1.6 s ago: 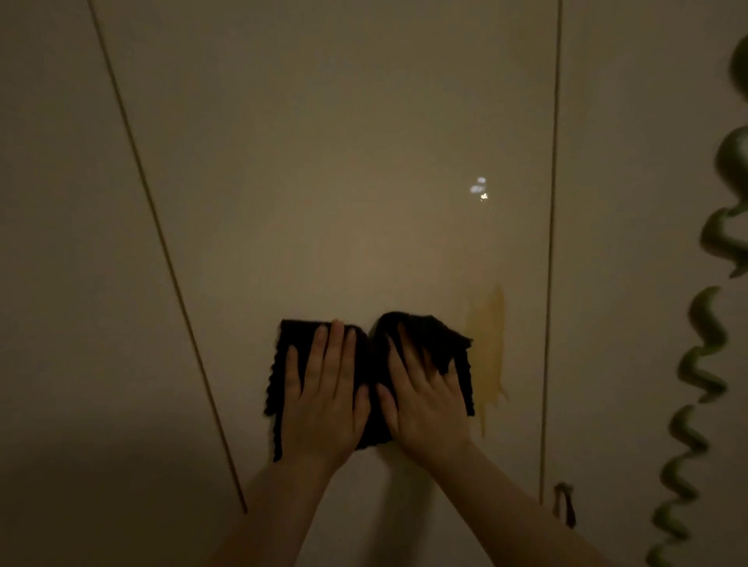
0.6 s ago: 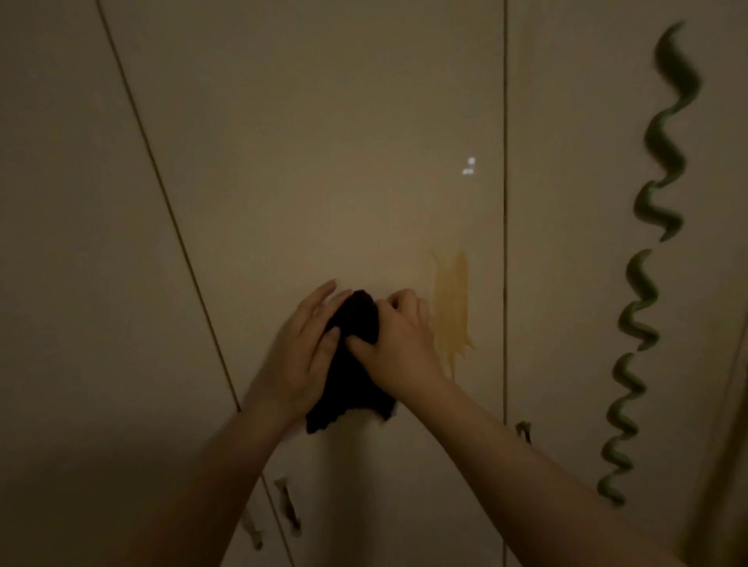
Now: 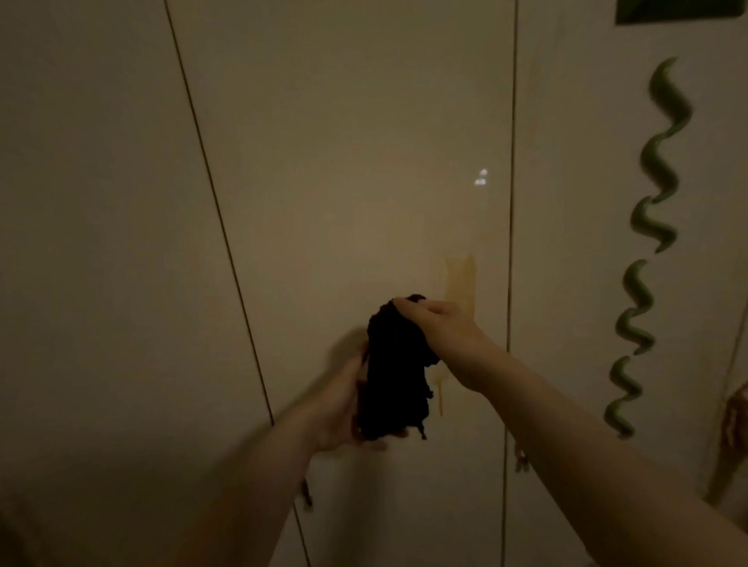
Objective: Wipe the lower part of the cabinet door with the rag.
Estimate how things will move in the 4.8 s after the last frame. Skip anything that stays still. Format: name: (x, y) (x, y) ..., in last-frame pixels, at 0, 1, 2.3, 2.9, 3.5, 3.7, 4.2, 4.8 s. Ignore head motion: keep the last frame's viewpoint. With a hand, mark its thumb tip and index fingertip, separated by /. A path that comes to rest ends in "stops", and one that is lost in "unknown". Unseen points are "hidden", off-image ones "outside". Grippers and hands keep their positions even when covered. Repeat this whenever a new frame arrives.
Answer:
black rag: (395, 372) (404, 430) (366, 397) (361, 396) (352, 415) (365, 413) (330, 367) (354, 337)
left hand: (372, 340)/(412, 392) (377, 407)/(368, 379) (333, 339)/(356, 331) (343, 341)/(350, 358) (332, 337)/(348, 336) (337, 316)/(341, 304) (347, 326)/(343, 327) (352, 313)/(354, 300)
right hand: (393, 297)/(393, 331) (423, 342)/(428, 373) (370, 322)/(362, 347) (379, 314)/(368, 334) (346, 340)/(348, 366) (348, 297)/(331, 329) (364, 300)/(361, 315) (362, 346)/(357, 318)

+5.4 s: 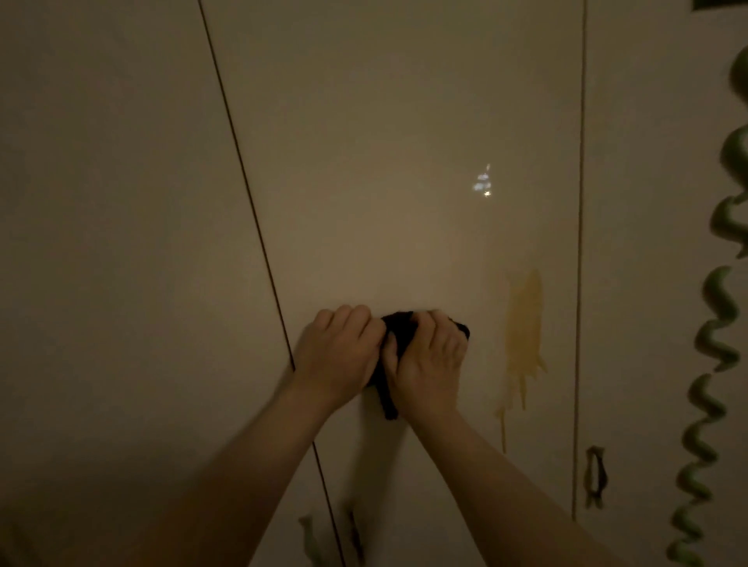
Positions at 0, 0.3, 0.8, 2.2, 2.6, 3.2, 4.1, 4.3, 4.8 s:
black rag: (392, 348) (391, 243) (432, 393) (525, 370) (518, 266) (468, 392) (395, 247) (335, 261) (225, 306)
left hand: (371, 338)/(369, 335) (372, 225)/(379, 196) (415, 424)/(406, 388) (511, 378)/(504, 357) (505, 263)/(502, 245) (451, 401)/(450, 377) (382, 245)/(383, 231) (319, 261)/(323, 246) (206, 285)/(203, 276)
right hand: (395, 333)/(417, 318) (405, 206)/(417, 197) (427, 402)/(441, 373) (534, 364)/(541, 342) (536, 253)/(537, 228) (481, 387)/(484, 365) (406, 233)/(423, 212) (343, 249)/(360, 228) (237, 276)/(237, 265)

